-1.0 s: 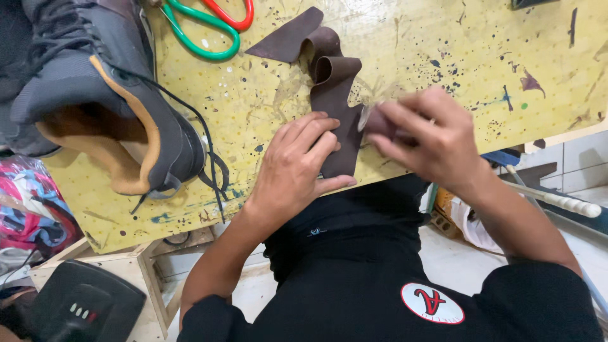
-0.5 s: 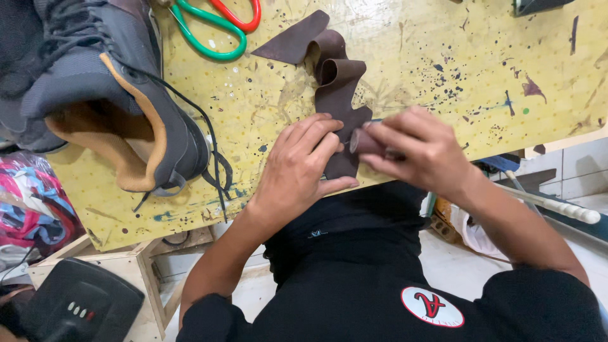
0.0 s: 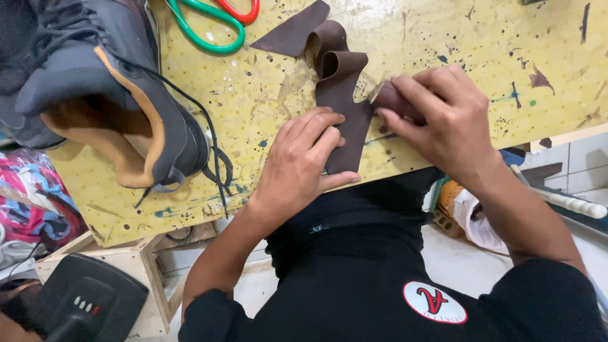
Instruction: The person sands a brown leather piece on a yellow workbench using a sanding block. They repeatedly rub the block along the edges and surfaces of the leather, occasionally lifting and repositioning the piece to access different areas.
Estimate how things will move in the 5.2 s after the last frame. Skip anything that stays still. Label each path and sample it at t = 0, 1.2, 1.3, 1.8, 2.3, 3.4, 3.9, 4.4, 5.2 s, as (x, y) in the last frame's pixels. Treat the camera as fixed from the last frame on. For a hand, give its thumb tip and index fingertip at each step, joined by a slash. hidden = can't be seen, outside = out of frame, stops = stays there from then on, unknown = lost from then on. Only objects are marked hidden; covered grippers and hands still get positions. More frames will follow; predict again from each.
brown leather piece: (338, 81) (337, 80) (337, 83) (353, 103) (355, 104) (352, 100) stops
cylindrical sanding block: (399, 103) (410, 103) (408, 100) (379, 155) (361, 161) (369, 133) (359, 142) (342, 167) (394, 156)
left hand: (358, 179)/(335, 149) (345, 178)/(352, 170) (343, 182)/(351, 174) (347, 219)/(333, 194) (329, 187)/(329, 179) (334, 186)/(321, 173) (336, 188)/(317, 178) (335, 187)/(314, 180) (331, 179)/(322, 166)
right hand: (380, 108)/(395, 82) (385, 114)/(401, 78) (383, 108)/(398, 75) (368, 170)/(375, 133) (345, 175)/(349, 144) (357, 141)/(364, 117) (349, 150)/(354, 127) (330, 175)/(332, 151) (393, 166)/(414, 132)

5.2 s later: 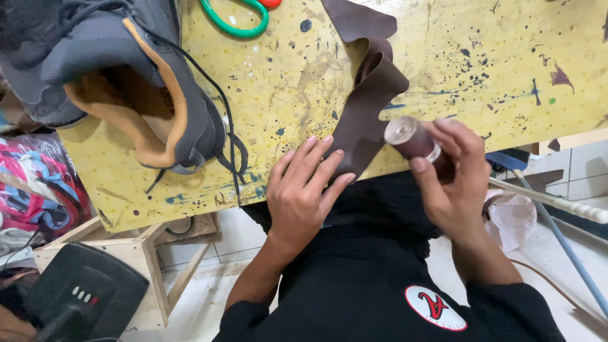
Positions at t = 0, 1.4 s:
cylindrical sanding block: (418, 146) (409, 117)
right hand: (415, 157)/(440, 122) (404, 128)/(418, 99)

